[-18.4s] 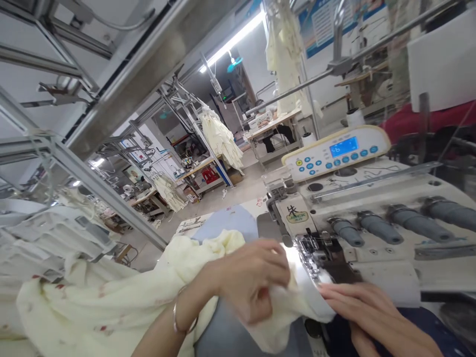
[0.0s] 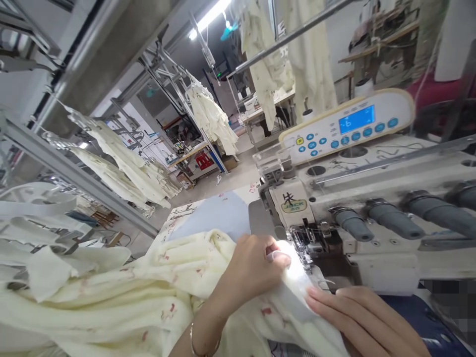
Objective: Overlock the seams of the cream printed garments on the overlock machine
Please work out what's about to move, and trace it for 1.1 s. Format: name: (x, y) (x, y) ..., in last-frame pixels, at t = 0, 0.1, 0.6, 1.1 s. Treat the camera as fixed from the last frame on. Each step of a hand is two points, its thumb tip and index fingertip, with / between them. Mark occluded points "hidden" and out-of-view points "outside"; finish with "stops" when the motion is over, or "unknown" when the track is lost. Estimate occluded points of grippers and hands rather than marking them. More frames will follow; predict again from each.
cream printed garment: (186, 293) (185, 291) (197, 284) (186, 282)
white elastic band: (299, 285) (300, 283) (305, 274) (297, 270)
left hand: (280, 258)/(272, 268) (284, 254)/(269, 262) (282, 254)/(279, 254) (266, 240)/(274, 247)

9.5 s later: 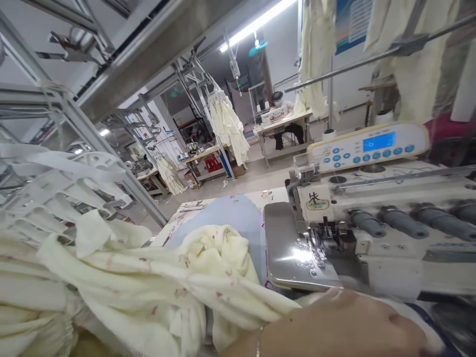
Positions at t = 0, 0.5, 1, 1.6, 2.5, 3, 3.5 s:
cream printed garment: (190, 283) (186, 281) (203, 256) (190, 266) (197, 268) (216, 252) (244, 244)
left hand: (402, 351)/(402, 345) (238, 302)/(230, 290) (239, 207)/(238, 208) outside (265, 271)/(270, 267) (293, 245)/(297, 238) (292, 271)/(312, 267)

